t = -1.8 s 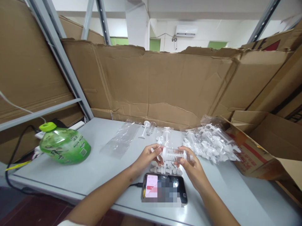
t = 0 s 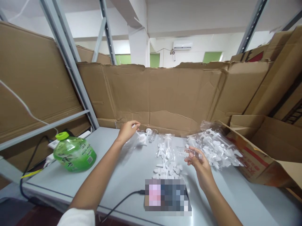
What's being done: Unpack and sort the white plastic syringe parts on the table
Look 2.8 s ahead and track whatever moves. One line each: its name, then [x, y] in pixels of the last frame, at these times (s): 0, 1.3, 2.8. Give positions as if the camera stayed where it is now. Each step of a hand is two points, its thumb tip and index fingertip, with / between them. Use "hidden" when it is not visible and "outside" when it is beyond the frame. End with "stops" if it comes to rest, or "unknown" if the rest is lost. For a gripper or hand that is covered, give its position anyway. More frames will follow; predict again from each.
clear syringe barrel with spring: [184, 154] [185, 154] [169, 150]
left hand: [139, 125]/[140, 125] [145, 140]/[146, 141] [171, 155]/[167, 141]
right hand: [190, 153]/[191, 148] [186, 156]/[188, 149] [176, 169]/[172, 154]

